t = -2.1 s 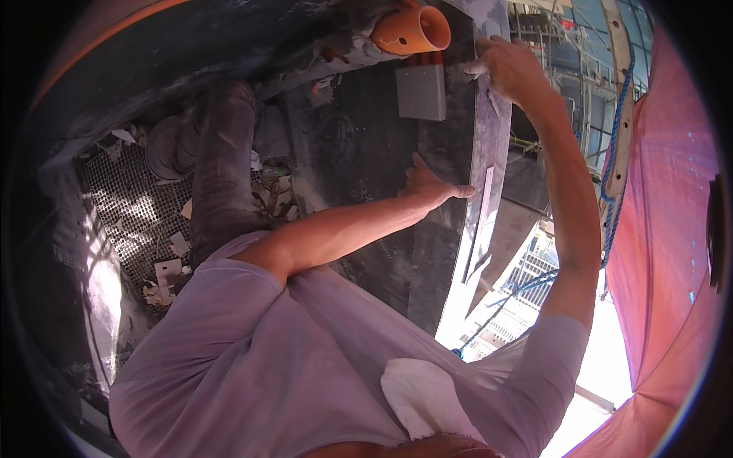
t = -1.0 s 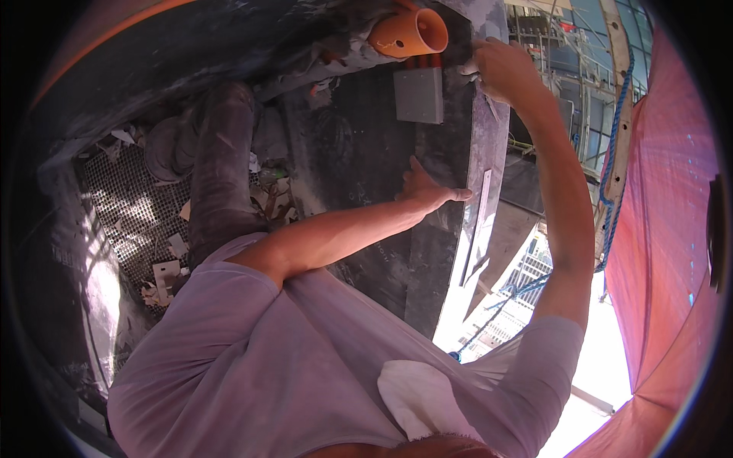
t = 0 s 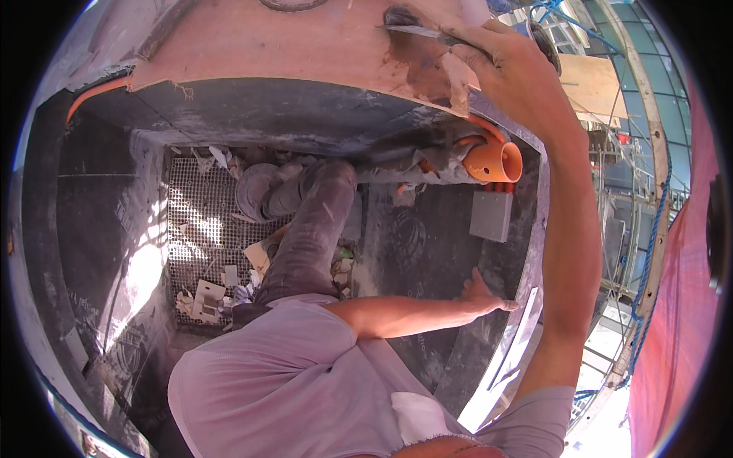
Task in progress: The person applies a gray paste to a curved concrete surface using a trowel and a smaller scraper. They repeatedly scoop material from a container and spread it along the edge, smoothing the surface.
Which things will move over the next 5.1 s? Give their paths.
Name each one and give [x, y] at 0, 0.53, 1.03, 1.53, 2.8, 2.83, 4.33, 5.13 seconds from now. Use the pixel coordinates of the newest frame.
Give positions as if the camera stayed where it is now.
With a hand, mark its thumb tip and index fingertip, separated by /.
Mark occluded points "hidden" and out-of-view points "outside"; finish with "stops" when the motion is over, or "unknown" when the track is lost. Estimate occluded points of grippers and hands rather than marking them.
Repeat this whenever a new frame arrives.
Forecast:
metal putty knife: [435, 35] [545, 182] [526, 226] [523, 222] [520, 226] [521, 223] [527, 195] [527, 196]
right hand: [465, 52]/[451, 29] [570, 202]/[561, 175] [548, 236]/[530, 219] [546, 227]/[526, 218] [540, 233]/[525, 224] [541, 231]/[526, 221] [550, 193]/[531, 185] [546, 195]/[530, 186]

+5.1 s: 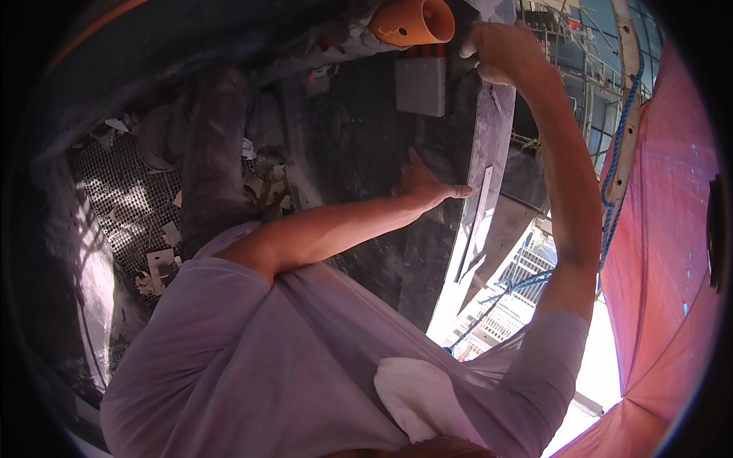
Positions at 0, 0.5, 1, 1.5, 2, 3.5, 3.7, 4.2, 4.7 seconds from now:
metal putty knife: [468, 62] [467, 70] [464, 77] [466, 91] [466, 96] [458, 70] [458, 74] [457, 102] [453, 131]
right hand: [494, 61]/[472, 50] [496, 68]/[473, 56] [495, 80]/[474, 69] [492, 90]/[470, 81] [491, 100]/[470, 90] [467, 82]/[468, 80] [469, 85]/[470, 84] [466, 109]/[468, 115] [469, 139]/[466, 137]

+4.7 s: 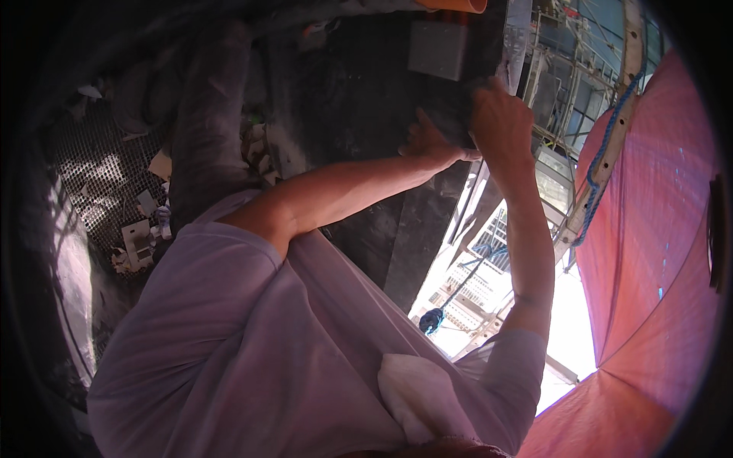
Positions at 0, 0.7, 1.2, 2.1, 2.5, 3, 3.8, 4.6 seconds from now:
metal putty knife: [468, 97] [464, 123] [463, 213] [366, 204] [458, 191] [465, 187] [463, 176] [464, 173]
left hand: [474, 160]/[415, 110] [461, 152]/[414, 107] [463, 150]/[416, 112] [457, 134]/[414, 113] [457, 133]/[420, 116] [455, 137]/[409, 111] [458, 107]/[414, 90] [464, 97]/[492, 88]
right hand: [484, 107]/[480, 105] [470, 142]/[483, 127] [449, 220]/[456, 217] [361, 210]/[365, 205] [452, 172]/[440, 187] [459, 163]/[448, 182] stops

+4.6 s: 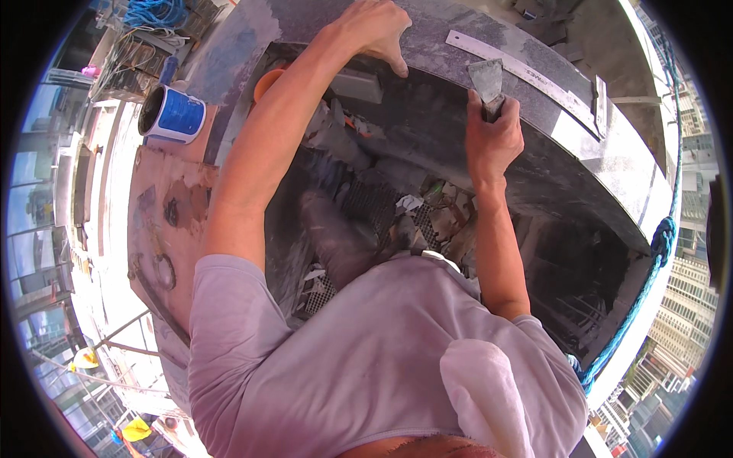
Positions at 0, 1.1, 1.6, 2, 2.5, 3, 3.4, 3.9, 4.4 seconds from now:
metal putty knife: [488, 90] [407, 97] [408, 100] [496, 90] [164, 192] [176, 183] [163, 179] [539, 74] [415, 103]
left hand: [398, 69]/[395, 28] [404, 70]/[403, 33] [404, 69]/[407, 31] [409, 70]/[408, 38] [417, 67]/[418, 31] [430, 63]/[431, 27] [435, 68]/[436, 33] [406, 68]/[406, 36] [405, 68]/[407, 26]
right hand: [464, 94]/[491, 108] [413, 107]/[419, 98] [412, 112]/[421, 103] [497, 111]/[508, 103] [167, 172]/[160, 164] [176, 164]/[174, 162] [164, 161]/[162, 162] [532, 115]/[533, 64] [424, 116]/[420, 95]

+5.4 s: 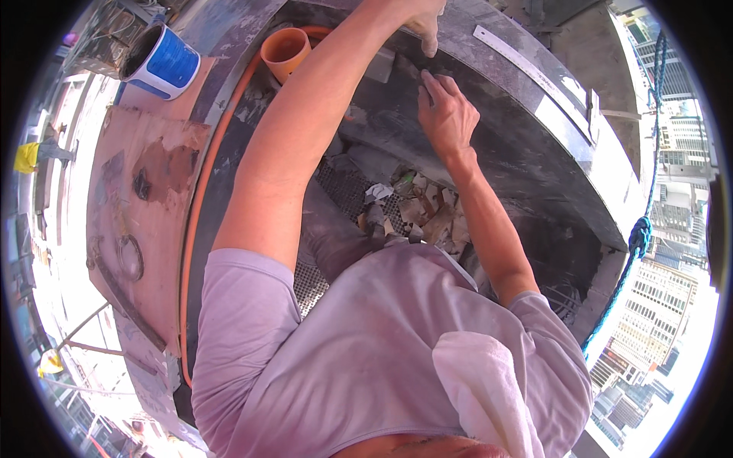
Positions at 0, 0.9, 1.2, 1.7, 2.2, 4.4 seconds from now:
metal putty knife: [417, 77] [422, 81] [429, 103] [408, 91] [398, 95] [433, 84]
right hand: [424, 91]/[424, 75] [427, 93]/[431, 78] [427, 117]/[439, 106] [402, 104]/[409, 99] [394, 102]/[401, 102] [439, 91]/[443, 81]

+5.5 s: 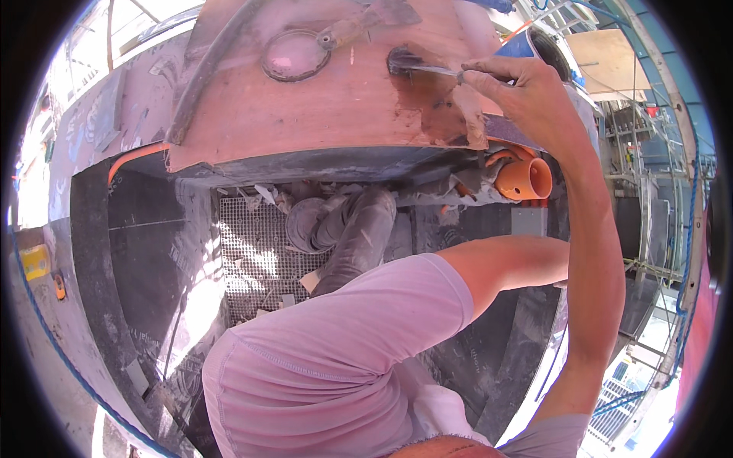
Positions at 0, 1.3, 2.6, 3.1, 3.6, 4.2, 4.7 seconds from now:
metal putty knife: [444, 71] [529, 326] [530, 283] [538, 281] [539, 282] [544, 281] [514, 291]
left hand: [544, 286]/[566, 271] [551, 269]/[575, 256] stops
right hand: [476, 77]/[476, 68] [524, 333]/[535, 327] [524, 289]/[533, 288] [535, 289]/[543, 286] [533, 287]/[542, 286] [539, 288]/[548, 286] [508, 300]/[514, 299]

